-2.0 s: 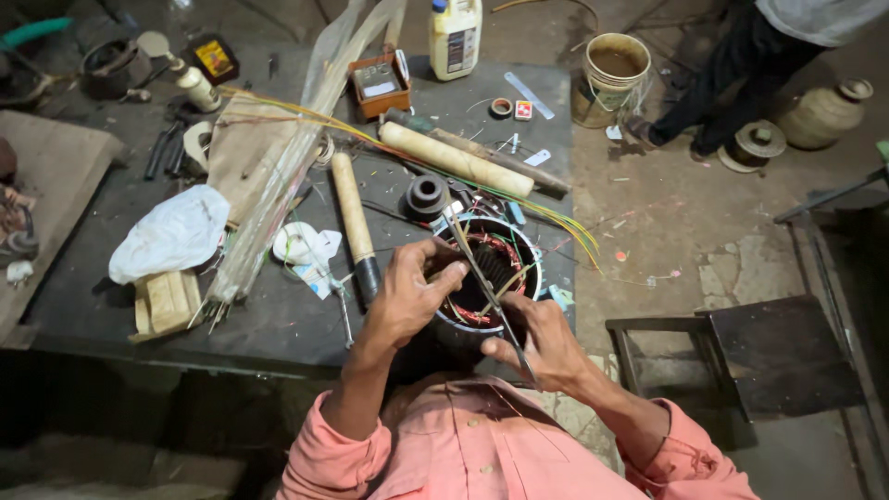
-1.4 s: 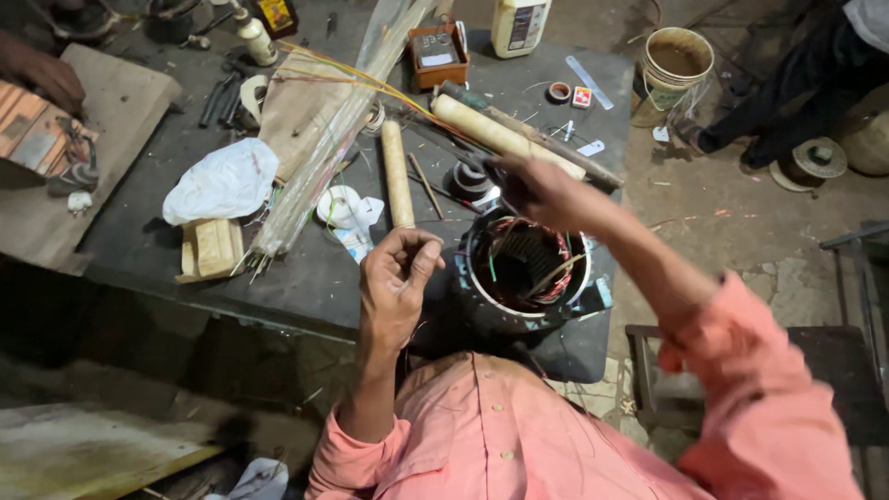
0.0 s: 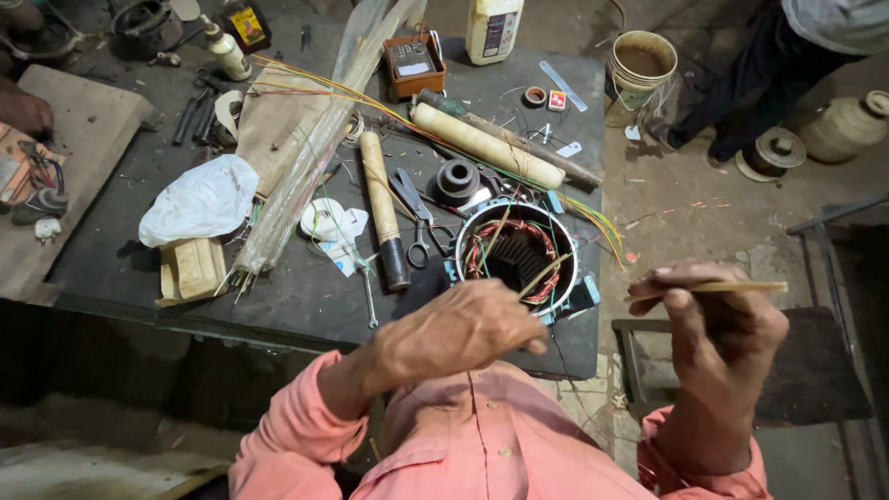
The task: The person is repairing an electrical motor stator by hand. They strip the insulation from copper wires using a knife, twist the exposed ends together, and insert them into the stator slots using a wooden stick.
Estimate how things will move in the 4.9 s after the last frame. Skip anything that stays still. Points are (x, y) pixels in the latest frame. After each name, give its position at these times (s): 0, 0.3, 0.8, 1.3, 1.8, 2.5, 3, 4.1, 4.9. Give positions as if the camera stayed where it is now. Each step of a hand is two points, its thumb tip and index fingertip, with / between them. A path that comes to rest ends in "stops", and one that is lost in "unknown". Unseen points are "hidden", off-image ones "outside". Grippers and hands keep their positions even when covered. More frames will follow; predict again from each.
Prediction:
thin tan stick-like sleeve: (711, 287) (801, 326) (803, 268) (796, 277) (780, 274) (764, 262) (651, 247) (521, 216) hidden
copper lead wire: (576, 308) (658, 302) (662, 225) (662, 220) (659, 219) (634, 236) (569, 242) (484, 212) (525, 173)
left hand: (523, 345)/(530, 342) (629, 295)/(627, 276) (629, 224)/(637, 213) (623, 218)/(631, 205) (624, 219)/(632, 206) (606, 248)/(611, 233) (566, 262)/(569, 246) (471, 214)/(496, 185) (524, 185)/(526, 163)
right hand: (671, 287)/(665, 280) (754, 317)/(741, 296) (745, 258)/(750, 244) (746, 259)/(760, 252) (738, 256)/(756, 244) (693, 244)/(706, 234) (603, 247)/(603, 234) (505, 227)/(503, 213) (494, 238)/(495, 227)

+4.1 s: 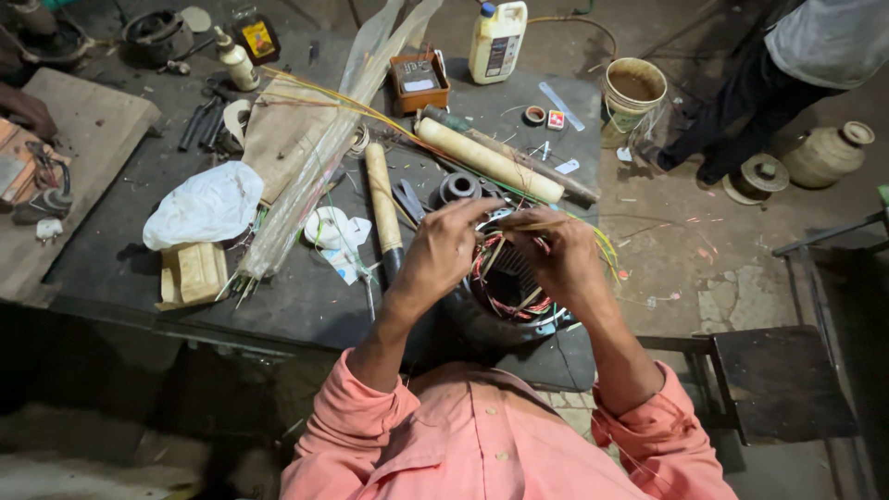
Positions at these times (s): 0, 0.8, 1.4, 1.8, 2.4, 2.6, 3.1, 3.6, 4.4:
thin tan stick-like sleeve: (525, 226) hidden hidden hidden (476, 267) (476, 267) (476, 267) (470, 265) (465, 268)
copper lead wire: (489, 222) (535, 183) (511, 169) (502, 164) (409, 348) (402, 356) (481, 299) (490, 371) (507, 371)
left hand: (476, 224)/(501, 196) (534, 194)/(536, 174) (519, 177)/(517, 159) (509, 172)/(513, 156) (408, 212)/(411, 185) (414, 250)/(422, 237) (473, 287)/(472, 273) (482, 274)/(475, 270) (476, 276)/(468, 276)
right hand: (509, 237)/(507, 224) (496, 249)/(497, 238) (500, 246)/(499, 239) (484, 246)/(491, 240) (579, 258)/(580, 242) (587, 286)/(587, 272) (629, 300)/(627, 294) (599, 283)/(595, 279) (579, 268)/(577, 271)

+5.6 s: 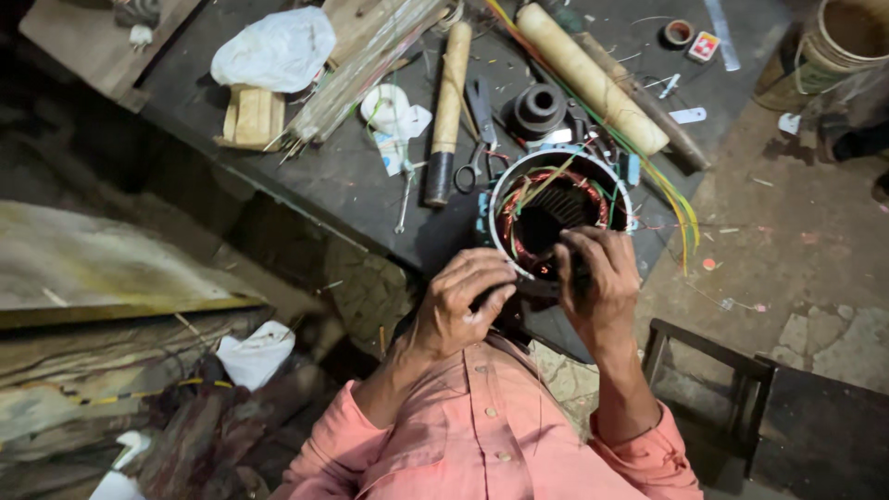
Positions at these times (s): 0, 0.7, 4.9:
workbench tool drawer: hidden (477, 323) (433, 352)
left hand: (511, 286)/(508, 274) (473, 349)/(477, 329) (382, 317)/(391, 298)
right hand: (561, 246)/(569, 233) (589, 213)/(587, 228) unknown

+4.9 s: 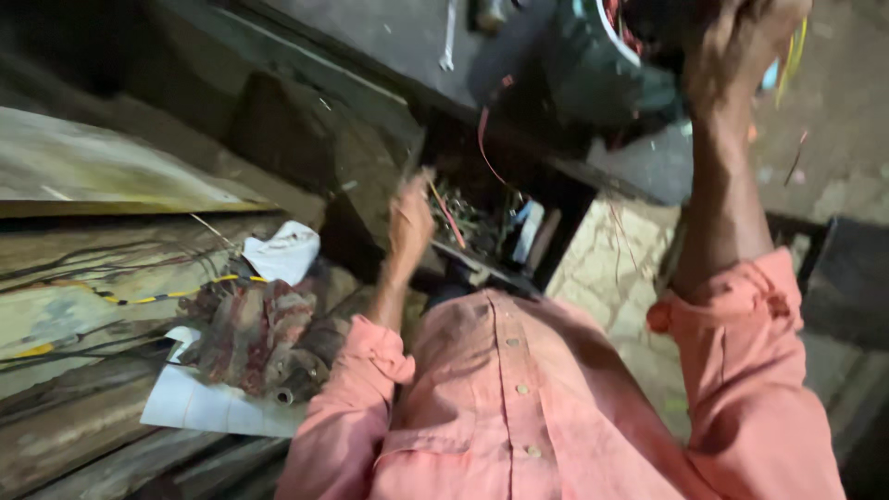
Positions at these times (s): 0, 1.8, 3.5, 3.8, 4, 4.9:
left hand: (424, 187)/(432, 165) (417, 160)/(417, 147) (463, 199)/(458, 197) (469, 143)/(470, 144) (472, 131)/(472, 128) (381, 209)/(388, 223)

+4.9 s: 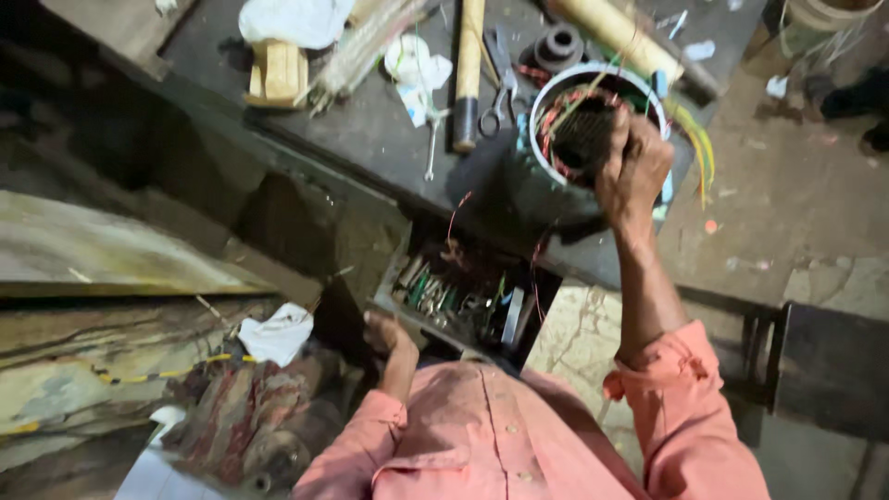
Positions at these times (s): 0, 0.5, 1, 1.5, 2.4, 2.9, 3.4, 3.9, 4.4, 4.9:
workbench tool drawer: (465, 294) (467, 290) (483, 265) (505, 273) stops
flat knife blade: hidden hidden hidden hidden hidden hidden hidden hidden (458, 53) (388, 12)
left hand: (372, 292)/(378, 305) (456, 271)/(467, 282) (438, 260)/(442, 264) (433, 141)/(431, 131) (469, 68)/(458, 54) (459, 54)/(447, 35) (467, 54)/(458, 40) (467, 52)/(460, 45) (455, 51)/(455, 47) (383, 29)/(382, 20)
right hand: (621, 107)/(620, 138) (615, 125)/(616, 151) (620, 119)/(622, 147) (632, 135)/(632, 163) (623, 156)/(615, 172) (593, 152)/(594, 168) (588, 149)/(589, 164) (590, 152)/(590, 166) (598, 150)/(592, 168) (631, 142)/(625, 134)

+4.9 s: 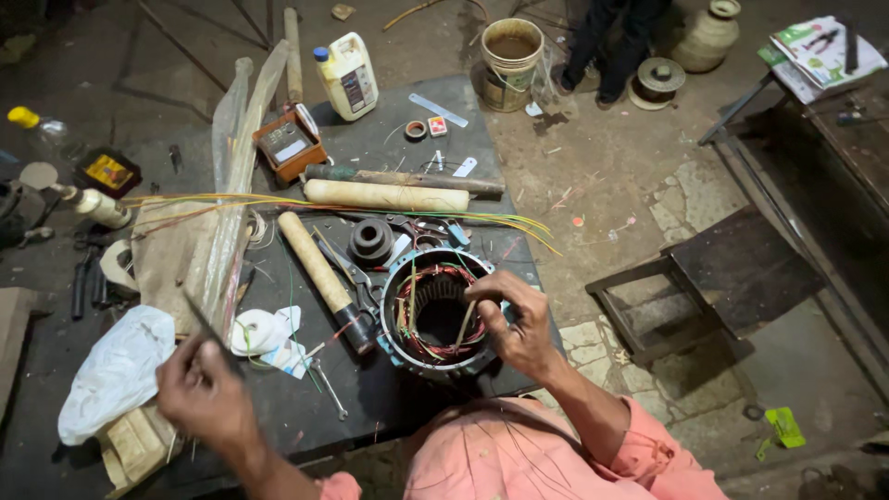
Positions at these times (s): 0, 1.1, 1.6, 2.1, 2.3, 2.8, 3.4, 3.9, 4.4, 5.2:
flat knife blade: (208, 328) (685, 324) (552, 329) (549, 311) (550, 315) (549, 320) (566, 327) (561, 339) (540, 312) (515, 338)
left hand: (214, 343)/(207, 337) (420, 428)/(412, 403) (482, 455)/(480, 442) outside outside outside outside (487, 382)/(510, 384) (494, 371)/(497, 362) (511, 420)/(507, 412)
right hand: (474, 304)/(465, 293) (762, 258)/(731, 268) (551, 314)/(537, 325) (553, 306)/(538, 315) (557, 307)/(541, 318) (555, 315)/(538, 325) (572, 315)/(554, 317) (561, 337)/(542, 317) (552, 326)/(526, 311) (533, 350)/(525, 348)

